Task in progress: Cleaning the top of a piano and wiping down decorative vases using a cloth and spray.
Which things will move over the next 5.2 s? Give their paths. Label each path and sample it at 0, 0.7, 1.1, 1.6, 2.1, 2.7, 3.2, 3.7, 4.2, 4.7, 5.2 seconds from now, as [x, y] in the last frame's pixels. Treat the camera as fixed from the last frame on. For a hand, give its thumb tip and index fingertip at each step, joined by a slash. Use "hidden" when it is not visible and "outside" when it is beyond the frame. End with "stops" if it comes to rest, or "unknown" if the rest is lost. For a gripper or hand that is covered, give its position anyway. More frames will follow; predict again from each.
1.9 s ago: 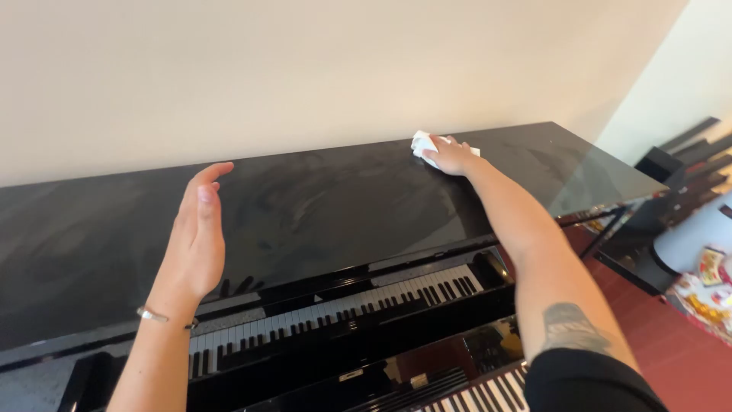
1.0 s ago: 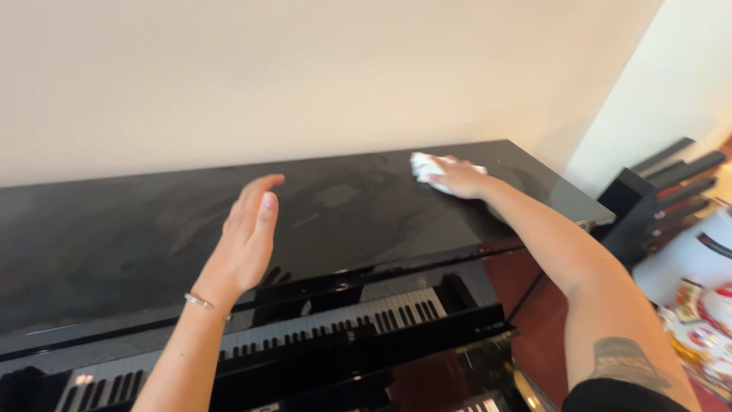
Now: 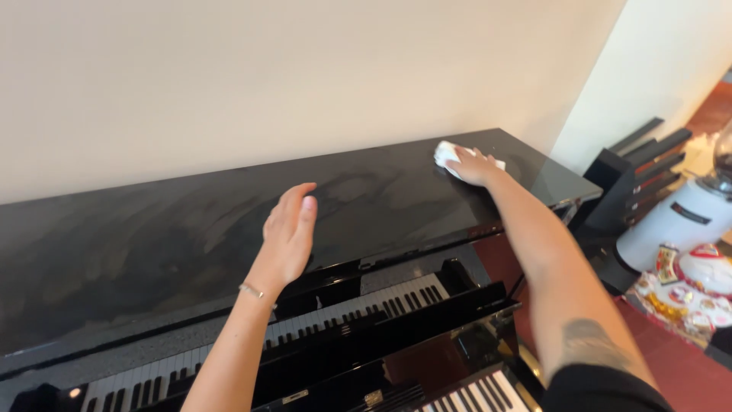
white cleaning cloth: [455, 158] [476, 202] [495, 143] [515, 207] [522, 161] [483, 211] [500, 179] [473, 295] [481, 408] outside outside
left hand: [307, 201]/[310, 186] [371, 186]/[372, 173] [458, 165]/[437, 159] [495, 157]/[473, 150] [495, 178]/[468, 167] [467, 197]/[443, 177] [453, 226]/[437, 203] [461, 327]/[437, 284] outside outside outside
right hand: [445, 162]/[455, 145] [466, 214]/[455, 189] [490, 150]/[491, 135] [527, 233]/[492, 201] [523, 168]/[516, 148] [487, 223]/[462, 197] [493, 184]/[489, 164] [511, 278]/[470, 267] [495, 410]/[461, 391] outside outside

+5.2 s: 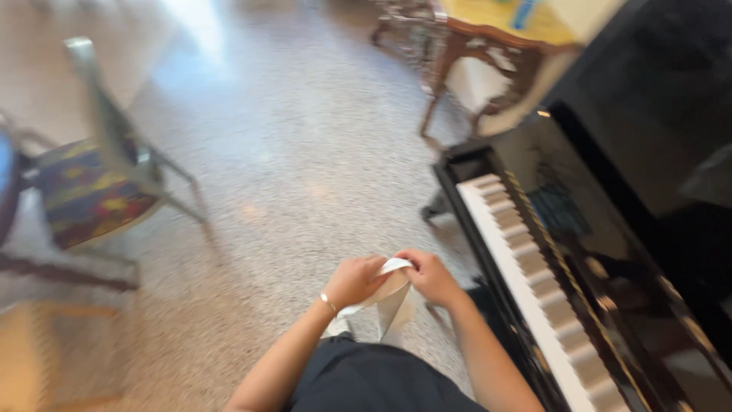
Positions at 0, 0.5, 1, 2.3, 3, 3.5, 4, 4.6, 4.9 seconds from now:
white cleaning cloth: [385, 292] [313, 157] [320, 92] outside outside [333, 30] [238, 91] [162, 212] [133, 334]
blue spray bottle: [524, 14] [524, 14] [524, 14] [524, 14] [500, 5] [356, 30] [261, 94] [167, 179] [132, 257]
left hand: [387, 276]/[387, 268] [289, 156]/[291, 148] [266, 69]/[272, 91] outside outside [311, 17]/[316, 21] [231, 74]/[219, 68] [168, 242]/[167, 248] unknown
right hand: [403, 268]/[395, 262] [363, 134]/[360, 130] [359, 69]/[360, 60] outside outside [350, 15]/[343, 15] [256, 81]/[250, 90] [165, 176]/[157, 193] [133, 266]/[128, 283]

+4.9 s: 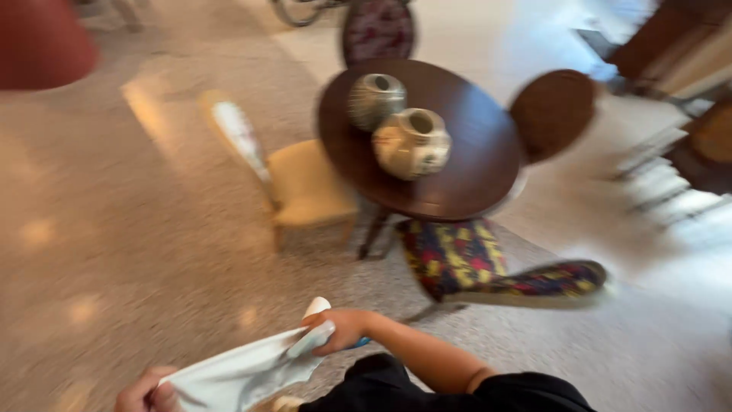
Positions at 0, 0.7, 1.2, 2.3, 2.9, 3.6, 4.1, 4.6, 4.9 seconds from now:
white cleaning cloth: [240, 372] outside [31, 171] [324, 227] [444, 217] [476, 172] [470, 165] stops
blue spray bottle: [337, 340] [147, 253] [7, 187] [291, 214] [433, 206] [474, 166] [476, 160] stops
cream faceted vase with bamboo painting: [412, 144] [412, 144] [412, 144] [412, 144] [412, 144] [427, 138] [432, 137] [423, 151] [423, 155]
right hand: [318, 361]/[301, 354] [124, 258]/[107, 260] outside [291, 201]/[324, 180] [446, 191]/[453, 193] [474, 154]/[487, 151] [484, 174]/[490, 172] [411, 147]/[424, 157] [419, 140]/[430, 152]

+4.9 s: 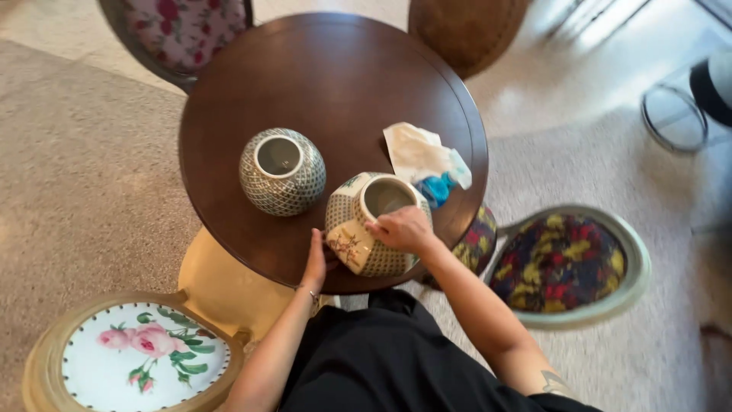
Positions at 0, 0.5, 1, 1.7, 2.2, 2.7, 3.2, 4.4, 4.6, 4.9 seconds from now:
cream faceted vase with bamboo painting: [376, 224] [424, 319] outside outside outside outside hidden hidden hidden hidden
left hand: [318, 230]/[332, 228] [374, 256]/[391, 267] [508, 408]/outside outside outside outside outside unknown
right hand: [368, 228]/[392, 234] [461, 324]/[487, 342] outside outside outside outside unknown

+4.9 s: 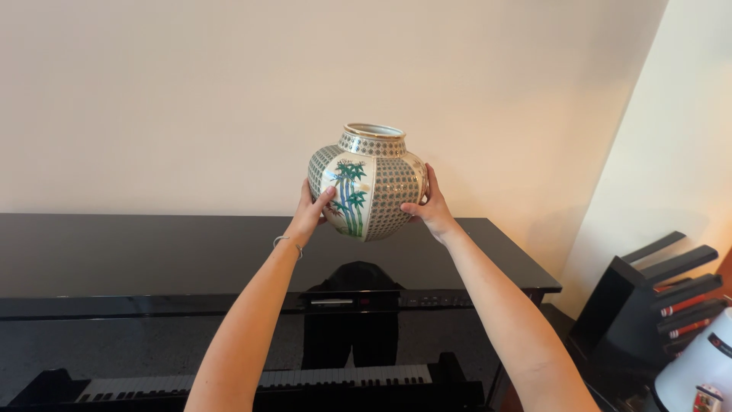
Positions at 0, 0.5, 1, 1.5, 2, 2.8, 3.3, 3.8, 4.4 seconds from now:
cream faceted vase with bamboo painting: [368, 184] [369, 186] [369, 189] [369, 192] [370, 192] [389, 212] stops
left hand: [330, 187]/[312, 174] [332, 191]/[314, 178] [334, 196]/[314, 182] [334, 199]/[314, 186] [335, 198]/[315, 186] outside/[173, 398] unknown
right hand: [401, 206]/[430, 163] [403, 208]/[430, 163] [403, 213]/[430, 167] [402, 217]/[428, 171] [402, 217]/[429, 173] outside/[360, 349] outside unknown

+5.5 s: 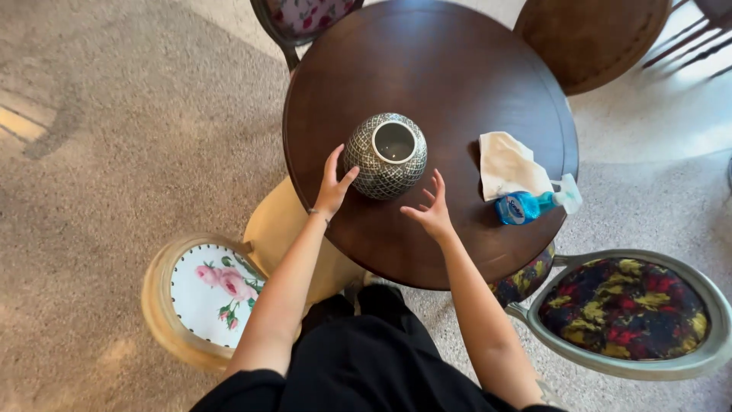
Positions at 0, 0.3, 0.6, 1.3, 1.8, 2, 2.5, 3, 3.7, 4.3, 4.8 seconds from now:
round green lattice-patterned vase: [385, 156] [387, 157] [392, 158] [470, 291] outside outside outside outside hidden hidden hidden
left hand: [356, 169]/[340, 145] [356, 155]/[345, 141] [358, 153]/[349, 139] [430, 268]/[437, 235] outside outside outside outside unknown
right hand: [402, 211]/[436, 171] [402, 195]/[428, 151] [406, 193]/[426, 142] [459, 345]/[515, 306] outside outside outside outside unknown

